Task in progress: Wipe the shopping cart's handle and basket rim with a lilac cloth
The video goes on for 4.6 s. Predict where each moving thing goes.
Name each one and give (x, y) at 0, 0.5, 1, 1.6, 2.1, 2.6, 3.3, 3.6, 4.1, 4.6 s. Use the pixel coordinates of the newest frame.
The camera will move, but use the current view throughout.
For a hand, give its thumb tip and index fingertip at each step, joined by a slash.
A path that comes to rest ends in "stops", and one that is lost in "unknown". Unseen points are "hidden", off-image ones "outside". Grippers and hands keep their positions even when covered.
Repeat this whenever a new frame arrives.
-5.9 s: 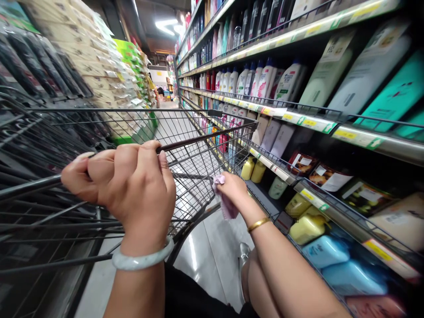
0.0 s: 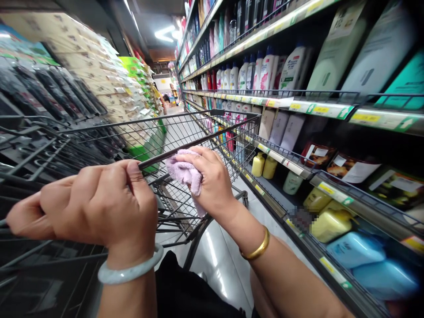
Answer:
lilac cloth: (187, 175) (196, 172) (198, 167) (205, 162) (211, 161) (217, 161) (191, 164) (210, 158) (197, 163) (190, 167)
black wire shopping cart: (171, 177) hidden hidden (181, 168) (185, 167) (194, 166) (200, 157) (201, 154) (194, 157) (183, 161)
right hand: (189, 170)/(176, 159) (197, 166)/(186, 157) (201, 164)/(189, 151) (207, 161)/(199, 144) (208, 162)/(202, 148) (214, 162)/(208, 149) (194, 167)/(187, 156) (213, 157)/(206, 150) (202, 163)/(194, 156) (192, 166)/(186, 161)

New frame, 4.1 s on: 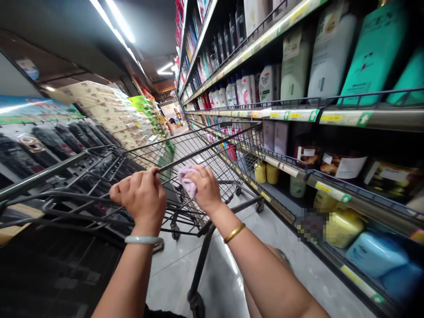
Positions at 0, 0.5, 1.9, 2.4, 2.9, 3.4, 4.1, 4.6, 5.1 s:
lilac cloth: (188, 181) (181, 186) (171, 207) (184, 200) (180, 199) (189, 192) (186, 197) (194, 189) (194, 189)
black wire shopping cart: (183, 177) (173, 182) (155, 191) (156, 189) (158, 187) stops
left hand: (158, 177)/(159, 171) (153, 189)/(147, 174) (149, 194)/(144, 177) (147, 192)/(144, 176) stops
right hand: (192, 181)/(185, 176) (182, 185)/(177, 181) (173, 206)/(167, 204) (184, 200)/(177, 196) (182, 198)/(175, 195) (190, 191)/(184, 188) (184, 196)/(180, 194) (191, 189)/(187, 186) (194, 189)/(189, 186)

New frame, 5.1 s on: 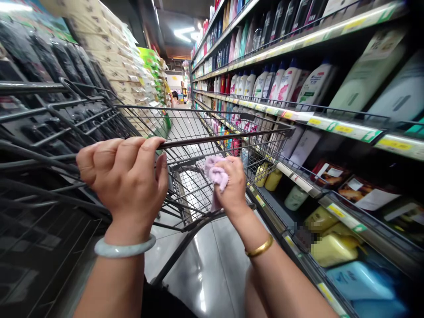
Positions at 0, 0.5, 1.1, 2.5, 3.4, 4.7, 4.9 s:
lilac cloth: (216, 176) (227, 176) (208, 187) (216, 187) (201, 203) (207, 207) (209, 213)
right hand: (215, 175)/(211, 170) (225, 175)/(221, 168) (209, 185)/(203, 179) (213, 184)/(209, 180) (201, 201)/(198, 196) (210, 205)/(206, 203) (209, 209)/(207, 208)

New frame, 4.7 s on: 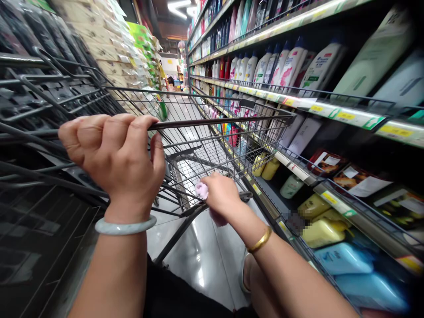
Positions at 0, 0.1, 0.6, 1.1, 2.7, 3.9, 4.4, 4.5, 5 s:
lilac cloth: (204, 193) (206, 199) (189, 203) (162, 186) (141, 189) (175, 208) (188, 207) (190, 207) (188, 192)
black wire shopping cart: (182, 146) (181, 146) (176, 146) (171, 144) (155, 150) (176, 154) (181, 152) (182, 151) (186, 149)
left hand: (164, 146)/(159, 116) (162, 143)/(155, 117) (161, 145)/(160, 117) (95, 143)/(100, 114) (74, 152)/(49, 120) (150, 148)/(138, 120) unknown
right hand: (207, 191)/(204, 189) (206, 195)/(204, 195) (188, 196)/(187, 193) (159, 188)/(153, 178) (141, 188)/(134, 180) (174, 205)/(168, 201) (188, 207)/(184, 203) (190, 207)/(185, 203) (191, 192)/(185, 187)

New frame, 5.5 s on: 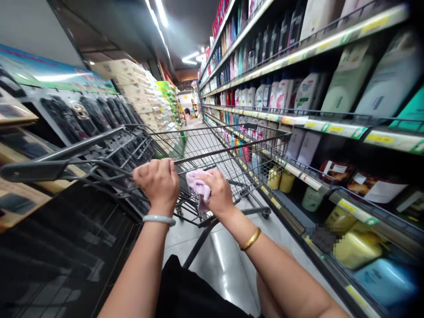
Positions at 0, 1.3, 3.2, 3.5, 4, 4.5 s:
lilac cloth: (199, 185) (159, 180) hidden (167, 174) (183, 173) (189, 171)
black wire shopping cart: (197, 166) (185, 193) (197, 192) (196, 192) (193, 195) (197, 208)
left hand: (173, 163)/(172, 165) (89, 161)/(86, 175) (114, 153)/(111, 174) (115, 158)/(114, 181) (129, 158)/(129, 175) (115, 156)/(121, 181)
right hand: (200, 186)/(194, 179) (135, 171)/(138, 168) unknown

